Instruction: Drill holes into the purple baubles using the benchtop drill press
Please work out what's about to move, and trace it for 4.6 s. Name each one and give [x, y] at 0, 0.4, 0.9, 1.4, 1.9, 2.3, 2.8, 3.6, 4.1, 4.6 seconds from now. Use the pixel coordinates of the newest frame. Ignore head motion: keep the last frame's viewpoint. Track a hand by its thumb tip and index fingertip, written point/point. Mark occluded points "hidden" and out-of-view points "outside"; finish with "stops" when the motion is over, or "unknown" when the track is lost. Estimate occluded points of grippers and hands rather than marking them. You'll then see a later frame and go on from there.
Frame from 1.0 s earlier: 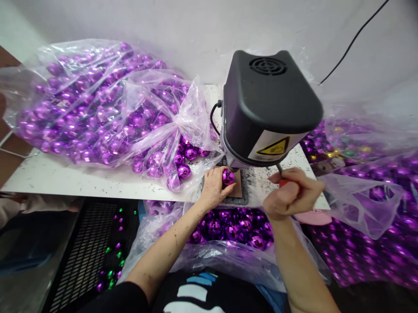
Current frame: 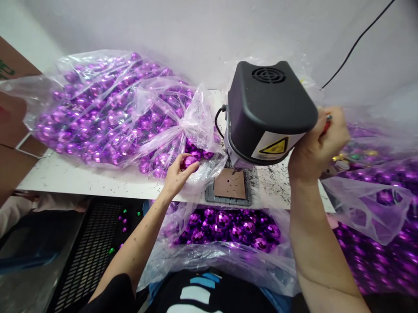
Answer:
red-handled drill press lever: [326, 124] [322, 121] [324, 121] [323, 120] [324, 119] [325, 119] [324, 119] [323, 119] [307, 177] [297, 184]
purple faceted bauble: [190, 163] [209, 185] [222, 183] [231, 178] [229, 178] [223, 175] [231, 180] stops
left hand: [199, 164]/[194, 159] [204, 173]/[213, 177] [227, 189]/[222, 174] [236, 183]/[232, 171] [236, 182]/[230, 169] [227, 173]/[226, 172] [236, 182]/[233, 172] stops
right hand: [331, 106]/[307, 129] [325, 101]/[310, 128] [331, 101]/[309, 125] [329, 102]/[309, 125] [327, 102]/[308, 125] [327, 102]/[307, 125] [326, 103]/[308, 125] [324, 103]/[304, 124] [294, 168]/[293, 167] [285, 180]/[286, 173]

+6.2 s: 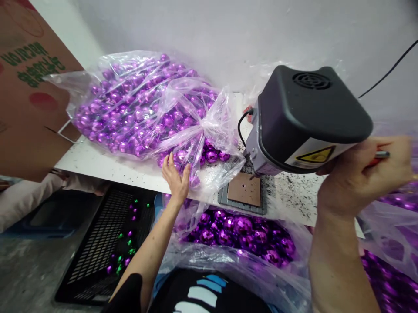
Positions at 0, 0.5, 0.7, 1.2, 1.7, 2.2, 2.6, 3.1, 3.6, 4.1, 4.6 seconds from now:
red-handled drill press lever: hidden hidden hidden [372, 141] [368, 131] [371, 130] [371, 129] [347, 187] [325, 199] [316, 199] [324, 197]
purple faceted bauble: hidden [200, 166] [198, 165] [217, 180] [234, 185] [245, 185] stops
left hand: [193, 168]/[179, 155] [185, 161]/[187, 162] [196, 166]/[200, 158] [221, 176]/[220, 173] [241, 183]/[238, 179] [249, 190]/[248, 176] [253, 190]/[249, 177] stops

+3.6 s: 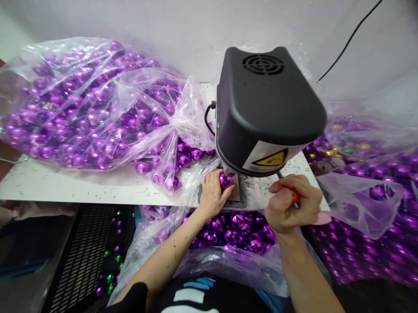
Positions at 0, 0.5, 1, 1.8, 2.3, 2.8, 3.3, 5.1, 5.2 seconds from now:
red-handled drill press lever: [291, 193] [284, 193] [291, 190] [329, 156] [330, 155] [326, 148] [326, 120] [294, 190] [294, 189]
purple faceted bauble: [184, 161] [184, 161] [184, 161] [184, 161] [184, 161] [185, 157] [216, 186] [225, 181] [226, 181]
left hand: [230, 184]/[224, 172] [230, 184]/[224, 173] [230, 184]/[224, 172] [223, 235]/[228, 216] [228, 244]/[233, 227] [189, 165]/[190, 152] [223, 192]/[220, 178] [230, 186]/[225, 173] [230, 186]/[225, 173]
right hand: [275, 188]/[274, 184] [274, 189]/[269, 184] [280, 185]/[272, 177] [330, 142]/[302, 143] [330, 139]/[303, 140] [320, 127]/[299, 137] [331, 96]/[304, 122] [284, 184]/[282, 178] [283, 185]/[281, 179]

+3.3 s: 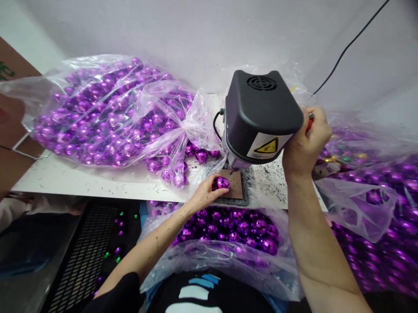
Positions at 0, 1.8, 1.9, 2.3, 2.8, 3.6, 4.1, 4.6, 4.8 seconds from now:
red-handled drill press lever: [309, 123] [289, 179] [289, 179] hidden hidden [311, 126] stops
purple faceted bauble: [221, 183] [229, 180] [230, 180] [229, 180] [229, 180] hidden hidden hidden hidden
purple faceted bauble: hidden hidden hidden hidden hidden hidden [193, 154] [218, 178] [218, 177]
left hand: [227, 189]/[224, 177] [233, 185]/[229, 173] [233, 185]/[229, 173] [233, 184]/[229, 173] [234, 184]/[229, 173] [226, 218]/[227, 198] [204, 163]/[204, 153] [220, 181]/[221, 167] [222, 181]/[220, 165]
right hand: [308, 105]/[295, 126] [280, 176]/[279, 171] [280, 176]/[278, 171] unknown

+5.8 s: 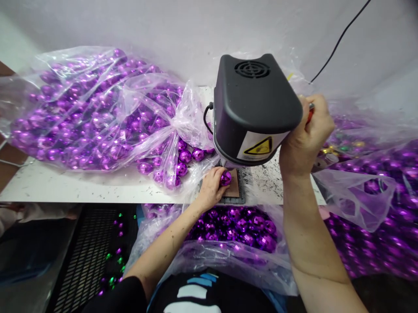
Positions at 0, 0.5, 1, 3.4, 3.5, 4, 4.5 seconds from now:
red-handled drill press lever: [309, 114] [312, 141] [287, 180] [305, 155] [309, 152] [311, 122] [313, 134]
purple faceted bauble: [198, 155] [198, 155] [198, 155] [195, 167] [210, 180] [222, 177] [225, 177]
left hand: [229, 185]/[227, 171] [230, 182]/[225, 171] [231, 182]/[226, 170] [200, 168]/[198, 160] [211, 182]/[210, 171] [223, 184]/[223, 170] [229, 183]/[225, 172]
right hand: [308, 96]/[288, 117] [303, 128]/[289, 135] [276, 176]/[278, 171] [293, 143]/[285, 146] [297, 137]/[287, 143] [303, 97]/[290, 121] [299, 118]/[290, 132]

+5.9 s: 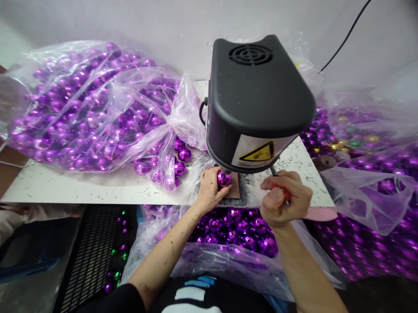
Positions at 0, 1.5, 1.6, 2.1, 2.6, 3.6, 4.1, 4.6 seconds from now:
red-handled drill press lever: [282, 190] hidden [323, 127] [321, 111] [321, 109] [288, 188] [280, 190] [285, 186]
purple faceted bauble: [184, 155] [185, 159] [194, 173] [215, 177] [223, 180] stops
left hand: [228, 184]/[223, 170] [195, 163]/[191, 153] [202, 172]/[199, 163] [221, 177]/[217, 167] [229, 183]/[224, 171] stops

